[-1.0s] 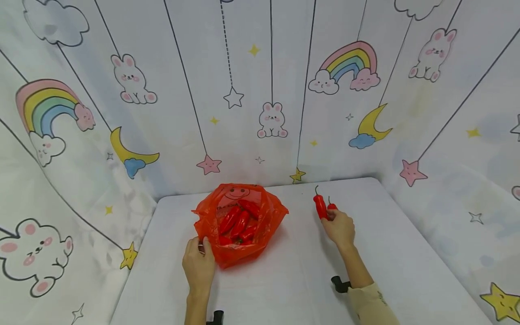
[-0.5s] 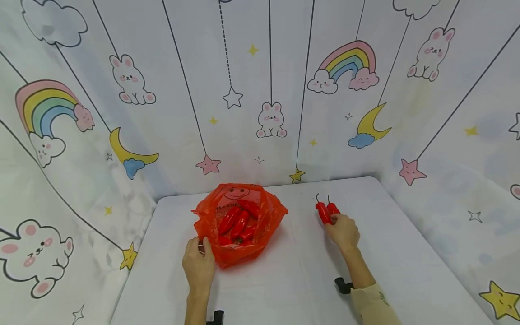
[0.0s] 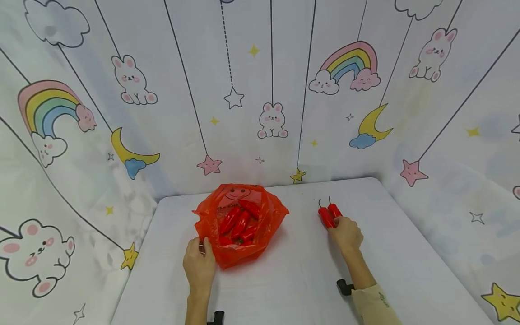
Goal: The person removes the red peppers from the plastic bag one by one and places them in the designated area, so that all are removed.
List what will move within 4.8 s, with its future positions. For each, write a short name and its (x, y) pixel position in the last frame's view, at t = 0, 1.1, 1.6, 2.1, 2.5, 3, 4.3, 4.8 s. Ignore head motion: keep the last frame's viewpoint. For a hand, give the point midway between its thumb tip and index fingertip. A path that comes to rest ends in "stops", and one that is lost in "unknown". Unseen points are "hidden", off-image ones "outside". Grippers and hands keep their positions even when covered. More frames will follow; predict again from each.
right hand: (336, 226) (336, 230) (333, 221) (325, 212) (311, 212) (299, 212) (263, 222) (252, 233)

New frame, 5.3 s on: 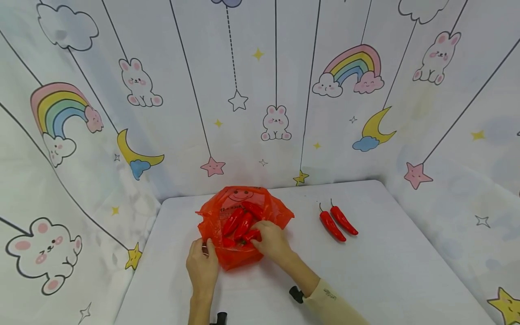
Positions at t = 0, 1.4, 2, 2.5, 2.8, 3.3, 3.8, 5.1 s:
red chili pepper: hidden hidden hidden hidden hidden (241, 250) (241, 249) (241, 230)
right hand: (253, 237) (248, 249) (247, 251) (245, 248) (245, 255) (245, 260) (245, 257) (242, 231)

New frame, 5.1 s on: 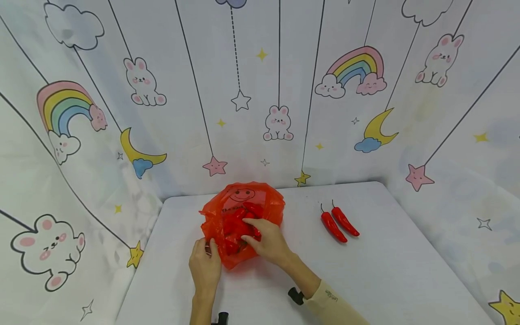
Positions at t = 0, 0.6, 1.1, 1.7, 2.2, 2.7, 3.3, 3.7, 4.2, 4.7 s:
red chili pepper: (243, 229) (244, 223) (250, 214) (263, 202) (275, 197) (288, 192) (302, 194) (308, 197) (316, 202) (320, 209)
right hand: (243, 231) (245, 225) (253, 219) (268, 210) (280, 204) (292, 200) (305, 200) (312, 204) (319, 209) (324, 216)

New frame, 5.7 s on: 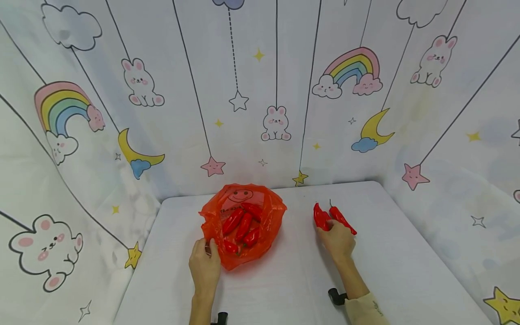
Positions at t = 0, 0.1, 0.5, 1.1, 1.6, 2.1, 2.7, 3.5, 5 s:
red chili pepper: (319, 218) (319, 219) (318, 224) (317, 226) stops
right hand: (326, 227) (326, 228) (327, 232) (327, 232) (324, 224) (313, 215) (292, 212) (260, 231) (247, 247)

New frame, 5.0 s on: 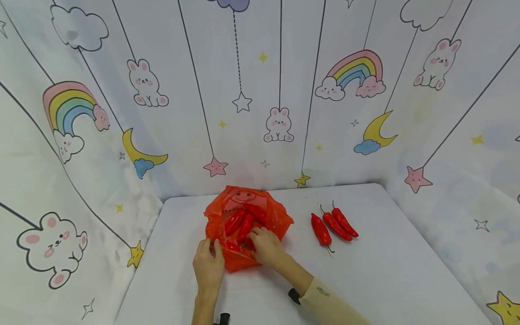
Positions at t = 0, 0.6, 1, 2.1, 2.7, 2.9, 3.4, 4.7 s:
red chili pepper: (249, 241) (250, 242) (249, 242) (246, 237) (244, 233) (244, 230) (246, 227) (255, 217)
right hand: (249, 247) (249, 246) (248, 246) (247, 238) (244, 233) (243, 230) (243, 226) (252, 214)

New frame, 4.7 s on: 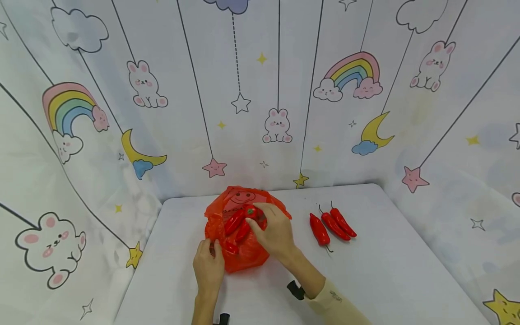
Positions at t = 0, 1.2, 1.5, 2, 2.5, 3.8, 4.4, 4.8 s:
red chili pepper: (335, 227) (335, 227) (335, 227) (335, 227) (335, 227) (335, 227) (346, 228) (348, 227)
red chili pepper: (319, 230) (319, 230) (319, 230) hidden hidden hidden (340, 236) (342, 235)
red chili pepper: (254, 216) (287, 202) (295, 202) (305, 208) (309, 219) (310, 227) (312, 223) (313, 223)
right hand: (251, 214) (288, 198) (296, 197) (305, 199) (309, 207) (311, 219) (314, 220) (316, 221)

